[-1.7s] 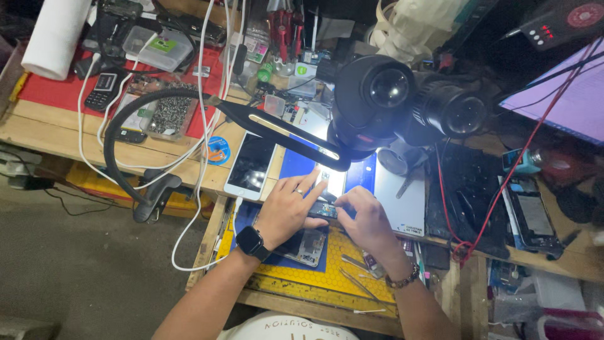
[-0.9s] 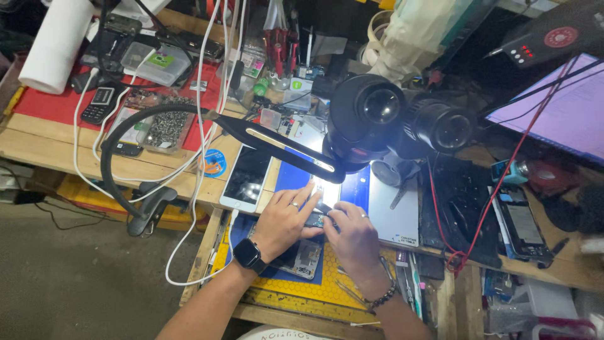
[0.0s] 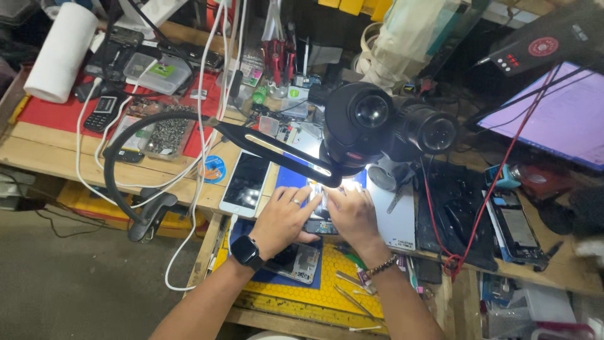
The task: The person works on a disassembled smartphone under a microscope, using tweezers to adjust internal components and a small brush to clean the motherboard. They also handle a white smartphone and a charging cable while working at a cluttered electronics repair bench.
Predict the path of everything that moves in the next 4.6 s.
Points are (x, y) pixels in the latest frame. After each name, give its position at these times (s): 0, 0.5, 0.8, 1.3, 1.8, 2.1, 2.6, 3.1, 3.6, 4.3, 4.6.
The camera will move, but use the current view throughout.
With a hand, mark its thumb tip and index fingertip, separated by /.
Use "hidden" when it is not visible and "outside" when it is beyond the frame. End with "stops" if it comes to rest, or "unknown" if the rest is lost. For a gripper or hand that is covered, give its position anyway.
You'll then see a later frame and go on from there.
disassembled smartphone with exposed circuit board: (321, 208) (321, 207) (320, 207) (319, 205) (322, 204) (325, 204) (325, 204) (322, 204) (313, 198) (309, 207) (312, 202)
grey charging cable with yellow tag: hidden hidden hidden hidden hidden hidden hidden hidden hidden (185, 230) (154, 237)
left hand: (314, 239)/(320, 194) (313, 237)/(319, 193) (313, 245)/(314, 187) (316, 245)/(316, 179) (320, 241)/(319, 176) (316, 242)/(311, 185) (315, 241)/(315, 182) (318, 243)/(316, 181) (250, 299)/(241, 271) (190, 231)/(184, 221) (146, 251)/(144, 245)
right hand: (327, 200)/(325, 191) (327, 195)/(322, 183) (326, 191)/(321, 183) (326, 190)/(323, 183) (328, 191)/(325, 188) (335, 190)/(334, 187) (331, 190)/(324, 182) (327, 188)/(319, 177) (303, 235)/(317, 198) (299, 250)/(310, 219) (299, 251)/(310, 218)

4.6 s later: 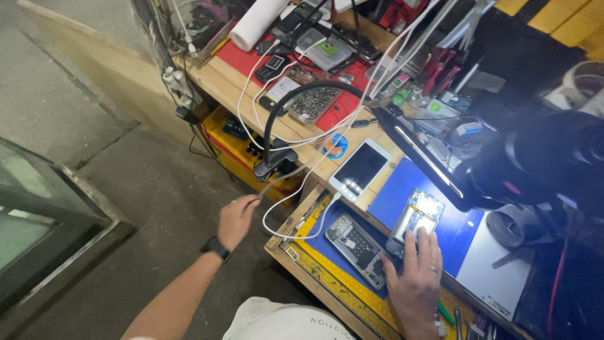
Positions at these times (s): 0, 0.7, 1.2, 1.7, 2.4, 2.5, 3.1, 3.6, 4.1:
disassembled smartphone with exposed circuit board: (418, 219) (421, 231) (421, 231) (421, 231) (423, 230) (424, 230) (421, 230) (416, 230) (414, 231)
grey charging cable with yellow tag: (273, 183) (277, 198) (286, 208) (300, 203) (305, 197) (305, 197) (310, 189) (305, 195) (305, 188)
left hand: (264, 191)/(263, 186) (275, 215)/(283, 212) (283, 244)/(278, 245) (373, 255)/(372, 247) (405, 253)/(394, 268) (404, 254)/(394, 267) (408, 253)/(412, 260) stops
right hand: (383, 258)/(410, 233) (315, 338)/(305, 313) (395, 310)/(385, 304) (388, 280)/(372, 274) (394, 277)/(380, 275) (394, 277)/(380, 274) (422, 282)/(406, 270) (420, 277)/(432, 262) (423, 274)/(430, 259)

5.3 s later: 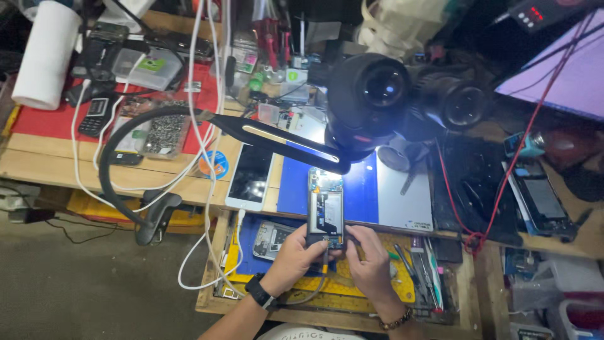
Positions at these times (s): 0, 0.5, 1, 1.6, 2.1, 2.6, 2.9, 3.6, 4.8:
grey charging cable with yellow tag: (208, 215) (208, 212) (209, 215) (208, 217) (206, 223) (207, 229) (210, 233) (210, 225) (212, 227)
left hand: (326, 239)/(333, 229) (328, 245)/(332, 231) (329, 254)/(334, 235) (329, 245)/(331, 226) (327, 242)/(330, 224) stops
right hand: (350, 241)/(349, 228) (351, 243)/(350, 229) (346, 250)/(340, 236) (338, 244)/(331, 234) (339, 240)/(331, 228) (340, 234)/(332, 222) (342, 234)/(334, 221) (324, 262)/(322, 259) (326, 253)/(330, 250)

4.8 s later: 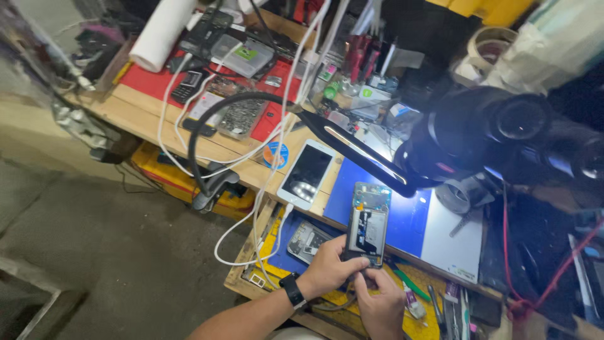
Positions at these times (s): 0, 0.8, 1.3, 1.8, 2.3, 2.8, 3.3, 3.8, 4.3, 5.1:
disassembled smartphone with exposed circuit board: (367, 225) (369, 232) (369, 235) (373, 238) (354, 245) (352, 250) stops
grey charging cable with yellow tag: (256, 215) (257, 215) (256, 213) (258, 213) (261, 223) (261, 227) (244, 225) stops
metal tweezers: hidden hidden hidden hidden (400, 336) (417, 330) (391, 248) (371, 237) stops
left hand: (366, 262)/(368, 249) (369, 266)/(373, 256) (369, 270)/(372, 261) (369, 276)/(373, 269) (348, 278)/(354, 268) (343, 281)/(347, 275) (338, 284)/(342, 267) (338, 285)/(345, 258) stops
right hand: (358, 274)/(362, 273) (357, 281)/(357, 289) (356, 287)/(354, 291) (357, 288)/(356, 293) outside/(436, 336) (412, 330)/(419, 322) (398, 260)/(404, 255) (384, 251)/(380, 240) stops

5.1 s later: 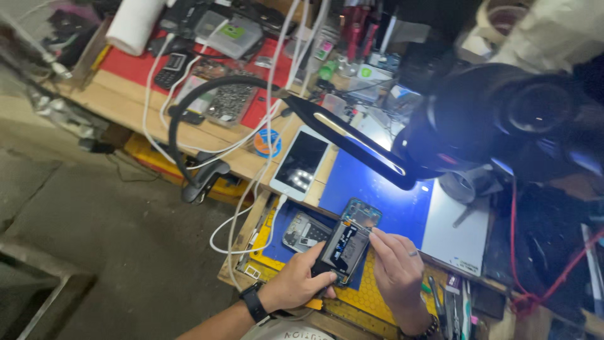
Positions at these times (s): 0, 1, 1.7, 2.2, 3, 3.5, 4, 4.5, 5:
grey charging cable with yellow tag: (234, 217) (236, 214) (237, 213) (235, 218) (236, 214) (239, 208) (244, 199) (249, 186) (247, 190)

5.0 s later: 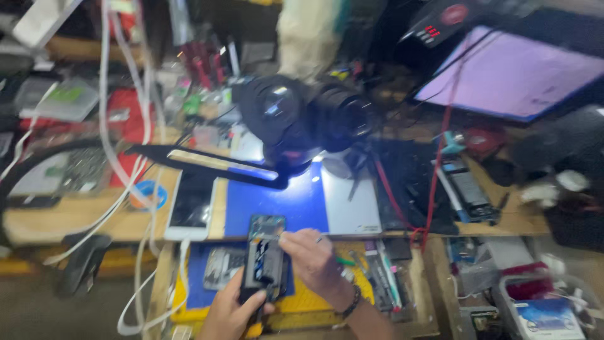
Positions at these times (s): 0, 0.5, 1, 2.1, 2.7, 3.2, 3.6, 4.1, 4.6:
grey charging cable with yellow tag: (141, 250) (135, 282) (134, 281) (134, 277) (134, 280) (134, 274) (134, 273) (136, 266) (141, 247)

